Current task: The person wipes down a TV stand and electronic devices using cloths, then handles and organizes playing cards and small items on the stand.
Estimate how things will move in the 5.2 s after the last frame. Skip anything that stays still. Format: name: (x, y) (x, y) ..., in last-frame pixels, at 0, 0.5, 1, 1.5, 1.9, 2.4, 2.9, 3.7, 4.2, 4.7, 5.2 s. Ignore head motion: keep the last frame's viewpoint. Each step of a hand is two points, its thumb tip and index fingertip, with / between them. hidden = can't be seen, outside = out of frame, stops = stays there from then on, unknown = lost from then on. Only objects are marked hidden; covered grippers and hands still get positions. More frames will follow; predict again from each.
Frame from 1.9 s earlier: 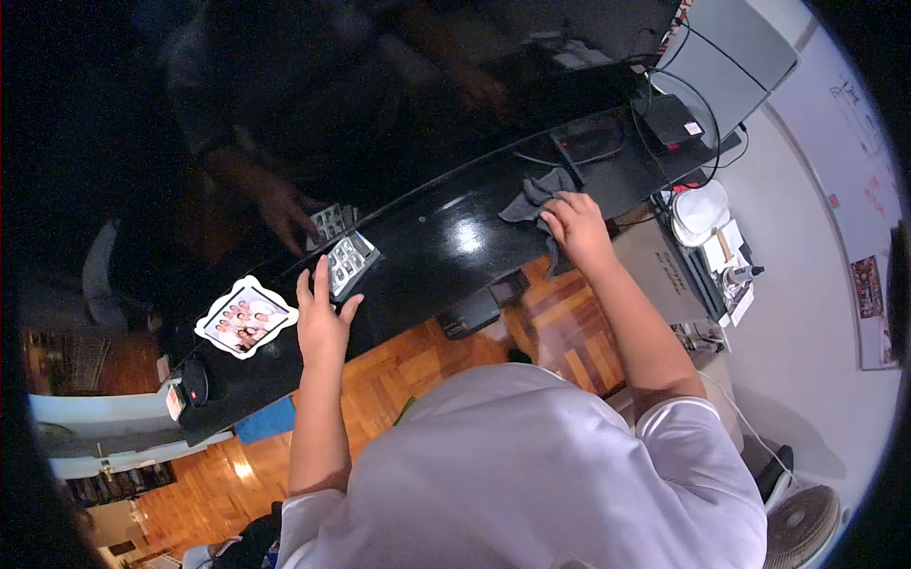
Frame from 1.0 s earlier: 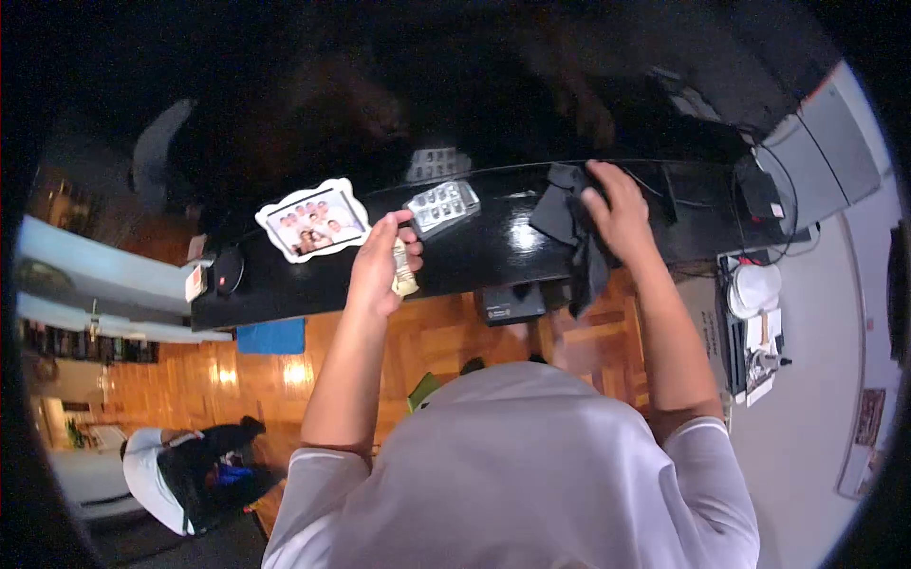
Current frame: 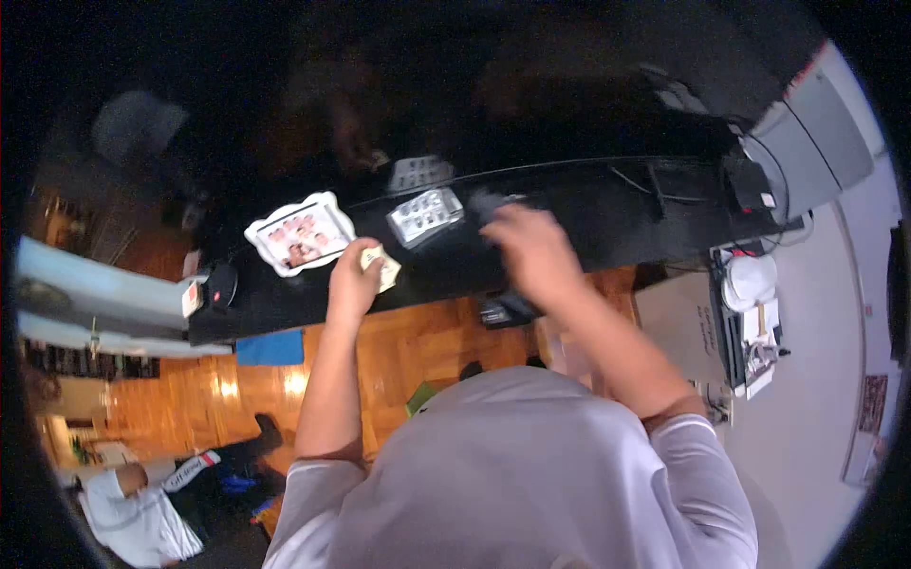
dark gray cloth: (501, 220) (619, 242) (659, 291) (563, 192) (598, 192) (734, 186) (684, 175) (610, 183) (618, 184) (637, 231) (638, 220)
black cable: (683, 199) (683, 199) (683, 199) (683, 199) (683, 199) (683, 199) (643, 184) (680, 202) stops
left hand: (382, 264)/(373, 249) (460, 261)/(466, 243) (485, 273)/(495, 255) (547, 211)/(560, 204) (585, 202)/(589, 188) (661, 218)/(643, 187) (645, 218)/(640, 194) (598, 212)/(597, 201) (600, 202)/(598, 197) (611, 197)/(615, 177) (623, 184)/(628, 181)
right hand: (516, 242)/(496, 228) (620, 216)/(621, 195) (681, 259)/(680, 258) (556, 229)/(569, 176) (608, 213)/(599, 197) (725, 205)/(733, 184) (660, 184)/(653, 170) (616, 201)/(621, 173) (616, 196)/(622, 188) (646, 244)/(647, 224) (601, 266)/(608, 219)

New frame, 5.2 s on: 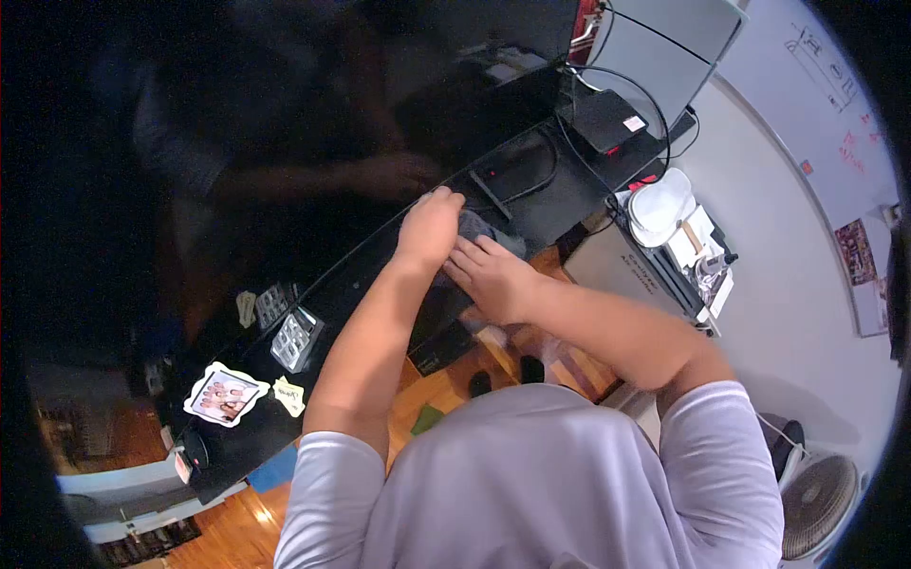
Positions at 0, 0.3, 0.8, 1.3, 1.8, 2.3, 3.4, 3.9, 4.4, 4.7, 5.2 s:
dark gray cloth: (481, 239) (471, 234) (487, 231) (483, 235) (580, 190) hidden (553, 181) (542, 228) (545, 208) (547, 196) (533, 175)
black cable: (515, 196) (517, 197) (519, 195) (519, 195) (547, 181) (527, 171) (517, 167) stops
left hand: (451, 212)/(457, 202) (452, 207)/(454, 200) (451, 207)/(455, 199) (461, 192)/(464, 182) (540, 204)/(545, 183) (527, 182)/(526, 170) (519, 177)/(518, 166) stops
right hand: (464, 306)/(450, 257) (412, 275)/(403, 243) (470, 263)/(471, 230) (470, 277)/(463, 258) (585, 186)/(594, 171) (530, 213)/(517, 198) (581, 228)/(573, 201) (499, 180)/(491, 166) (510, 160)/(516, 154) (544, 181)/(557, 151) (521, 214)/(513, 189)

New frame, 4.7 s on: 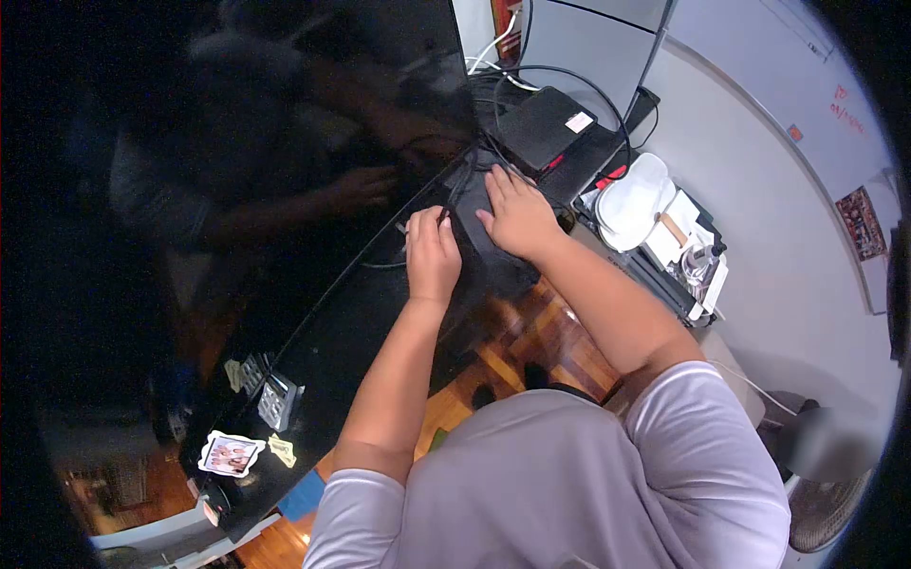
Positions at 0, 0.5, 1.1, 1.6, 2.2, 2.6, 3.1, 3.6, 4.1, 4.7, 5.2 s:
dark gray cloth: (487, 228) (465, 210) (490, 257) (644, 252) (612, 191) (602, 189) (603, 186) (607, 186) (641, 167) (585, 193) (575, 197)
black set-top box: (544, 129) (544, 129) (544, 129) (544, 129) (542, 129) (542, 130) (539, 122) (541, 124) (547, 109) (543, 108) (540, 105)
black cable: (454, 196) (453, 194) (471, 183) (442, 256) (442, 256) (442, 256) (442, 256) (442, 256) (442, 256) hidden hidden
left hand: (446, 222)/(441, 208) (447, 222)/(442, 209) (457, 222)/(454, 205) (515, 203)/(509, 174) (535, 166)/(501, 169) (543, 165)/(507, 162) (542, 169)/(503, 155) (504, 144)/(503, 158) (507, 125)/(518, 125) (501, 130)/(511, 132) (502, 133)/(511, 130)
right hand: (481, 212)/(492, 174) (457, 256)/(446, 229) (512, 292)/(499, 273) (671, 239)/(658, 215) (588, 139)/(593, 127) (584, 142)/(592, 129) (586, 141)/(589, 119) (590, 139)/(589, 116) (653, 141)/(650, 135) (536, 147)/(522, 121) (543, 174)/(523, 149)

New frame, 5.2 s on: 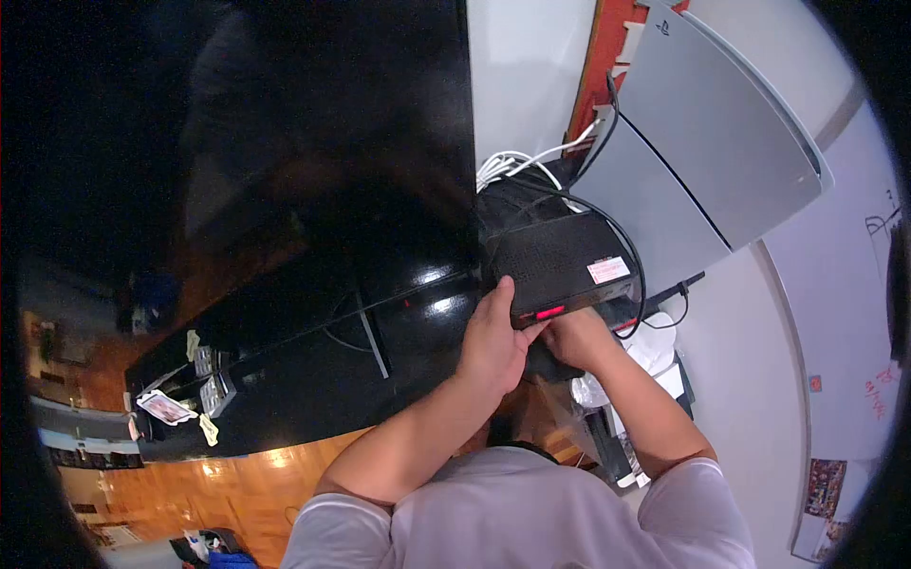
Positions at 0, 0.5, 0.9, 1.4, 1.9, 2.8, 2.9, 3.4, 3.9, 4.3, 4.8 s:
dark gray cloth: (552, 361) (574, 338) (514, 205) (515, 199) (503, 196) (505, 196) (516, 197) (505, 195) (559, 335) (592, 326) (620, 337)
right hand: (534, 322)/(528, 287) (583, 313)/(582, 293) (512, 247)/(520, 214) (525, 247)/(535, 217) (509, 224)/(515, 190) (513, 222)/(522, 196) (527, 223)/(539, 196) (525, 216)/(530, 190) (537, 268)/(537, 240) (546, 330)/(535, 309) (576, 297)/(585, 274)

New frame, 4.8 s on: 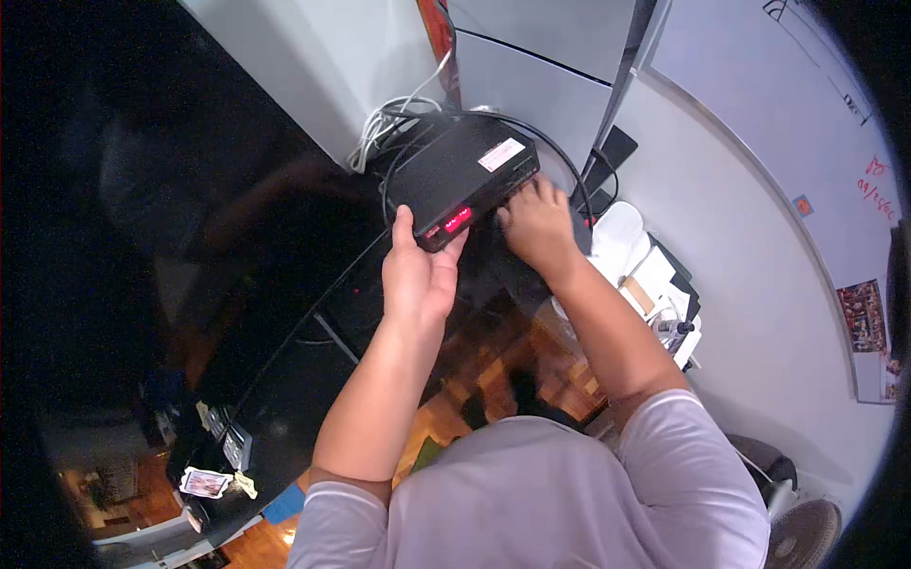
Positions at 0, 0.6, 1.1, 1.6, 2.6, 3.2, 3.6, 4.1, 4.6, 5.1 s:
dark gray cloth: (569, 235) (526, 271) (511, 318) (558, 312) (455, 283) (465, 330) (493, 355) (553, 301) (540, 258) (557, 297)
black set-top box: (460, 179) (457, 179) (463, 197) (476, 194) stops
black cable: hidden (367, 328) (367, 328) (367, 328) (383, 273) (395, 269) (380, 316) (380, 316) hidden hidden
left hand: (400, 207)/(428, 196) (412, 209)/(438, 202) (427, 221)/(444, 212) (449, 222)/(450, 230) (382, 297)/(381, 283) (399, 305)/(394, 289) (494, 378)/(482, 329) (495, 320)/(482, 279) (473, 248)/(429, 177) (478, 245)/(443, 176)
right hand: (506, 214)/(506, 190) (476, 303)/(468, 289) (553, 318)/(539, 316) (602, 279)/(596, 287) (396, 283)/(384, 257) (494, 336)/(479, 333) (516, 315)/(512, 275) (552, 296)/(564, 257) (536, 267)/(521, 235) (573, 288)/(568, 257)

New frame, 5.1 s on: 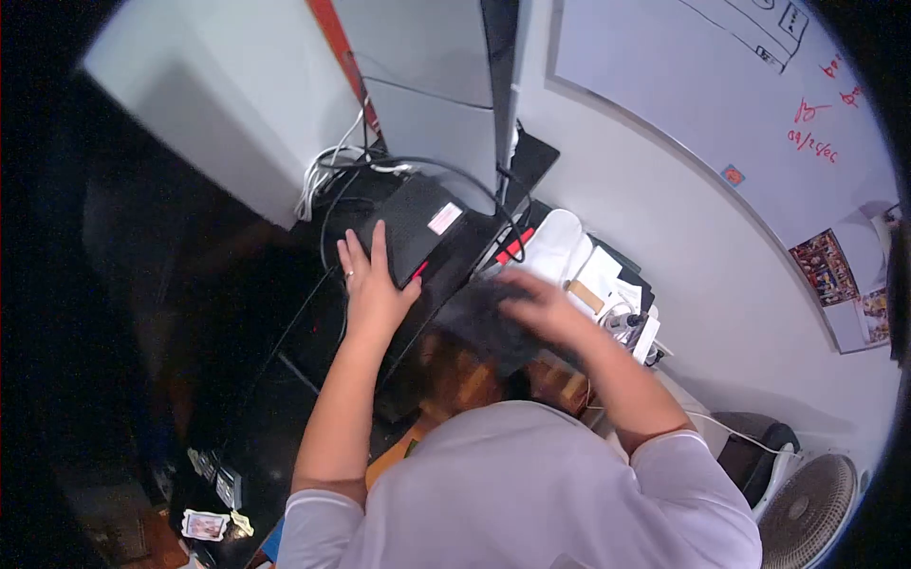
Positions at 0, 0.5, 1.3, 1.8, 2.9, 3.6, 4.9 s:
dark gray cloth: (491, 316) (522, 181) (547, 159) (634, 211) (597, 167) (539, 139) (480, 121)
white charger with cord: hidden (514, 128) (514, 128) (499, 130) (480, 97) hidden (463, 20)
left hand: (415, 278)/(375, 221) (484, 66)/outside (569, 250)/(594, 223) (529, 135)/(514, 113) (503, 120)/(495, 120) (514, 87)/(505, 85) (503, 47)/(493, 32)
right hand: (504, 306)/(497, 278) (531, 200)/(517, 181) (552, 165)/(549, 164) (644, 208)/(630, 191) (602, 166)/(601, 148) (539, 171)/(529, 149) (480, 152)/(456, 143)

